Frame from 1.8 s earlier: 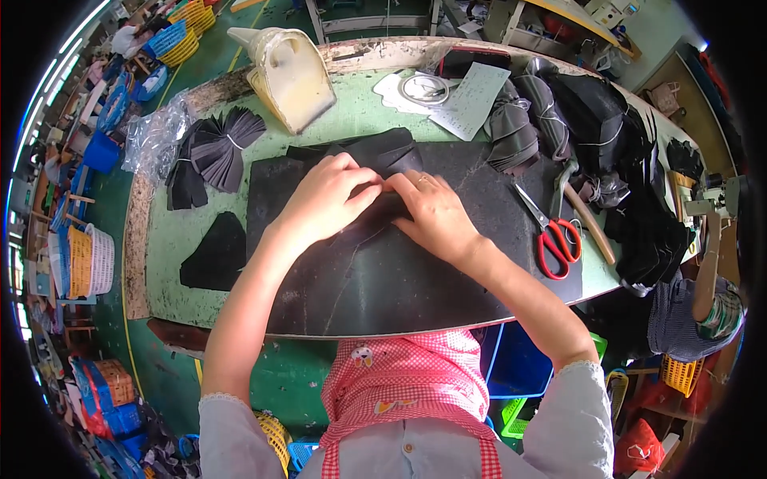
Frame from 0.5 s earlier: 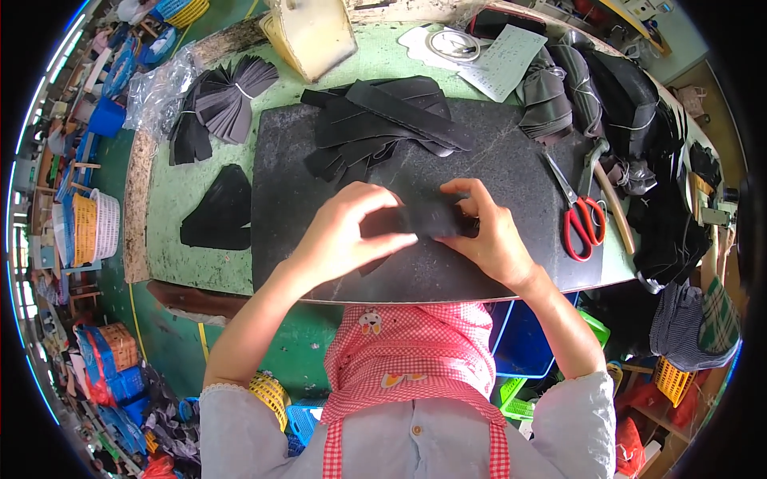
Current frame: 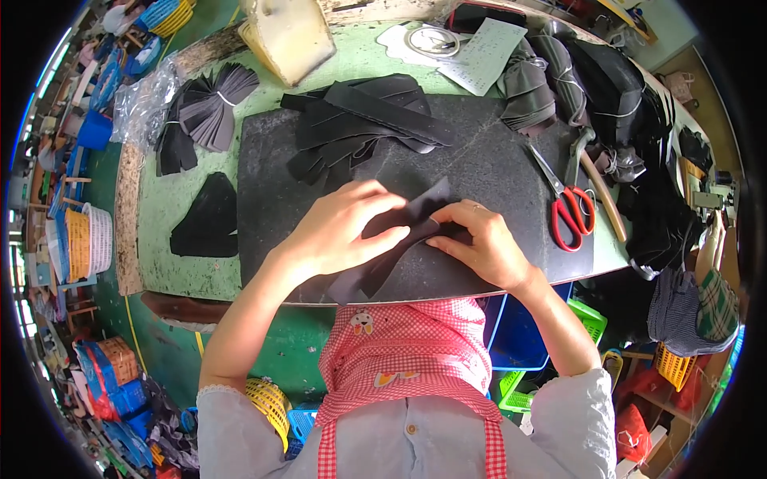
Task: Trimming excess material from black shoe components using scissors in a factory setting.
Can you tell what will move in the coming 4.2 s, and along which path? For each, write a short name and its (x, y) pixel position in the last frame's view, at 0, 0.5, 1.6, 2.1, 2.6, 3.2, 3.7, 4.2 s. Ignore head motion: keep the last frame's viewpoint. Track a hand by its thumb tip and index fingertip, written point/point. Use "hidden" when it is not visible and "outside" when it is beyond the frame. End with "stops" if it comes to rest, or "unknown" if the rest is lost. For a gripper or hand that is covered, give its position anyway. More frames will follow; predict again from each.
red-handled scissors: (564, 200) (564, 200) (564, 200) (564, 200) (564, 200) (529, 308) (452, 343) (447, 340)
stack of black shoe strips: (401, 234) (407, 276) (401, 244) (414, 246) (386, 238) (381, 245) stops
left hand: (401, 240)/(397, 204) (340, 150)/(341, 148) (370, 258)/(366, 193) (375, 255)/(391, 234) (420, 309)/(421, 234) (384, 302)/(409, 280) (386, 306)/(402, 291) (384, 305)/(402, 290)
right hand: (434, 244)/(437, 224) (440, 271)/(440, 257) (435, 264)/(425, 229) (439, 255)/(438, 220) (580, 236)/(587, 206) (506, 320)/(510, 311) (433, 368)/(460, 362) (429, 357)/(451, 355)

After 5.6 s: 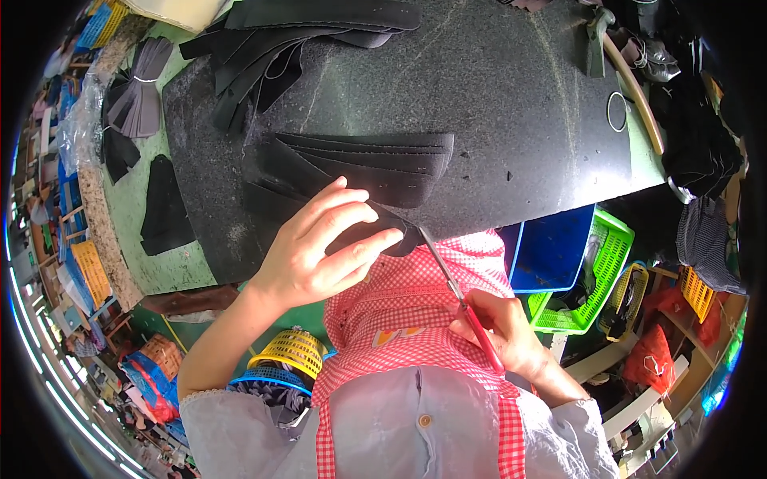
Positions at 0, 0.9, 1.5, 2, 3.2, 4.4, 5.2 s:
red-handled scissors: (465, 305) (464, 303) (461, 299) (457, 297) (473, 291) (484, 274) (507, 258)
right hand: (446, 329)/(462, 319) (445, 323)/(457, 320) (440, 318)/(455, 314) (435, 311)/(460, 307) (451, 311)/(485, 292) (461, 294)/(493, 283) (481, 275)/(494, 276)

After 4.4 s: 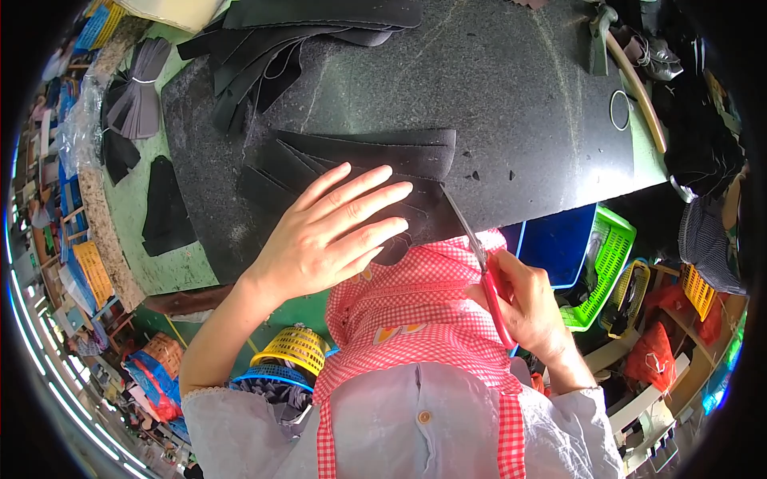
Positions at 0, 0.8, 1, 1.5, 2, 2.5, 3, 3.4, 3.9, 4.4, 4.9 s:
red-handled scissors: (487, 273) (509, 256) (510, 252) (485, 266) (493, 254) (489, 265) (501, 251) (598, 116) (602, 93) stops
stack of black shoe strips: hidden (350, 176) (348, 176) (340, 189) (338, 188) (338, 197) (339, 194) (341, 213) (182, 254) (163, 229) (163, 229)
stack of black shoe strips: hidden hidden hidden hidden hidden hidden hidden hidden (284, 38) (291, 39) outside
right hand: (463, 293)/(495, 281) (483, 274)/(496, 275) (484, 271)/(502, 266) (463, 287)/(495, 256) (469, 276)/(493, 267) (468, 285)/(494, 265) (481, 265)/(499, 253) (592, 140)/(612, 114) (354, 44)/outside (353, 24)/(329, 3) outside

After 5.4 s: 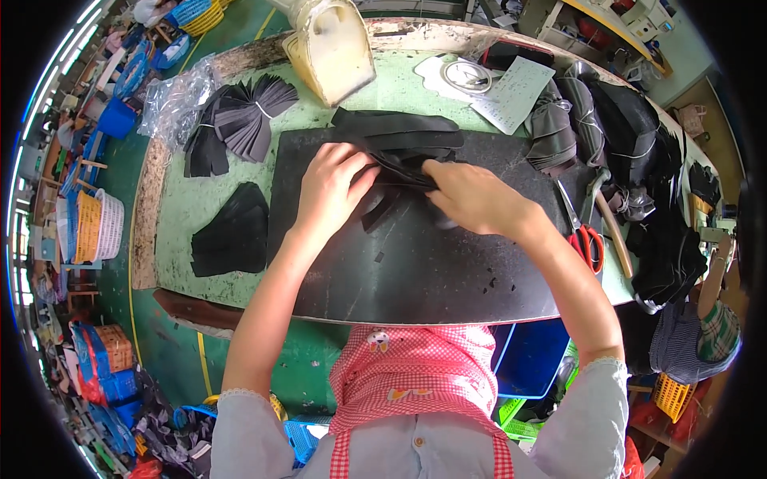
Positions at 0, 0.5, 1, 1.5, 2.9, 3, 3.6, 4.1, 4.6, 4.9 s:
red-handled scissors: (580, 236) (580, 236) (580, 236) (580, 236) (580, 236) (580, 236) (581, 236) (506, 357) (458, 376) (456, 375)
stack of black shoe strips: (410, 172) (511, 158) (540, 125) (393, 271) (397, 284) (402, 287) (401, 282) (394, 288) stops
left hand: (367, 170)/(368, 161) (361, 188)/(364, 145) (359, 176)/(385, 146) (377, 292)/(387, 248) (370, 312)/(382, 253) (354, 294)/(375, 259) (420, 341)/(427, 273) (394, 335)/(418, 310) (396, 327)/(415, 312) (394, 327)/(414, 312)
right hand: (436, 192)/(436, 179) (524, 182)/(484, 183) (538, 137)/(508, 146) (411, 290)/(391, 263) (435, 292)/(422, 266) (436, 293)/(426, 264) (586, 271)/(597, 239) (481, 378)/(495, 358) (442, 392)/(466, 382) (439, 388)/(466, 381)

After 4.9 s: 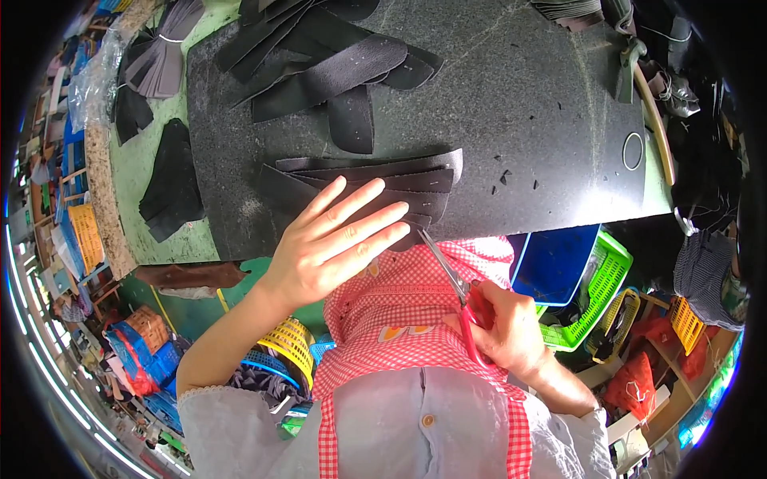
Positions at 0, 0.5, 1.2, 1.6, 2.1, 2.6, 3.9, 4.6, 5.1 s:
red-handled scissors: (465, 305) (459, 300) (477, 298) (478, 300) (470, 294) (491, 290) (486, 288) (478, 283) (498, 281)
left hand: (375, 250)/(397, 227) (376, 250)/(398, 228) (376, 248)/(399, 226) (376, 247)/(399, 225) (375, 246)/(400, 225) (375, 246)/(399, 228) (365, 243)/(412, 223) stops
right hand: (445, 322)/(478, 308) (439, 313)/(473, 302) (453, 313)/(485, 305) (458, 312)/(495, 301) (451, 309)/(483, 299) (464, 311)/(499, 299) (461, 304)/(500, 292) (455, 302)/(488, 291) (468, 298)/(503, 281)

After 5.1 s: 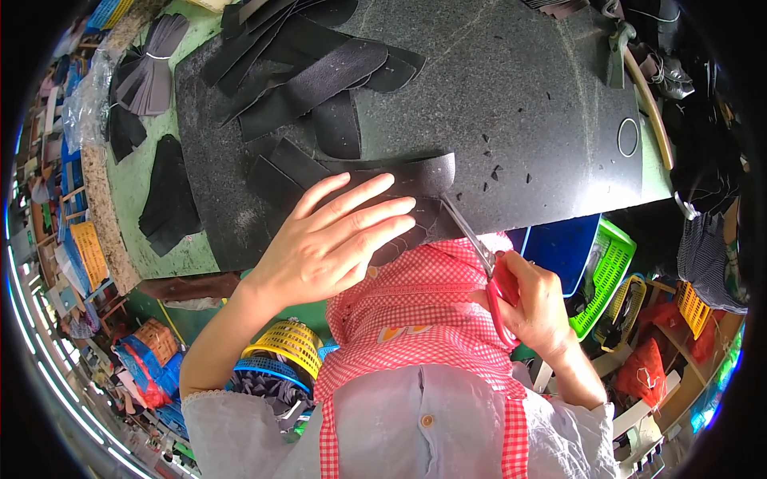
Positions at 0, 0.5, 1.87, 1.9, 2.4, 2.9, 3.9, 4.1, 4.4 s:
red-handled scissors: (494, 278) (498, 287) (500, 278) (498, 279) (483, 299) (465, 305) (479, 296) (474, 300) (466, 299)
stack of black shoe strips: (354, 195) (354, 195) (345, 206) (345, 207) (331, 213) (321, 224) (327, 220) stops
left hand: (362, 245)/(404, 226) (363, 243)/(406, 220) (379, 259)/(407, 222) (379, 259)/(406, 227) (374, 255)/(392, 244) (376, 257)/(389, 248) (376, 261)/(399, 245) (374, 263)/(397, 244) (374, 257)/(397, 235)
right hand: (468, 296)/(502, 276) (474, 305)/(515, 289) (478, 297)/(512, 275) (476, 298)/(511, 276) (466, 325)/(498, 305) (446, 328)/(481, 306) (458, 314)/(484, 304) (453, 321)/(480, 308) (447, 320)/(479, 304)

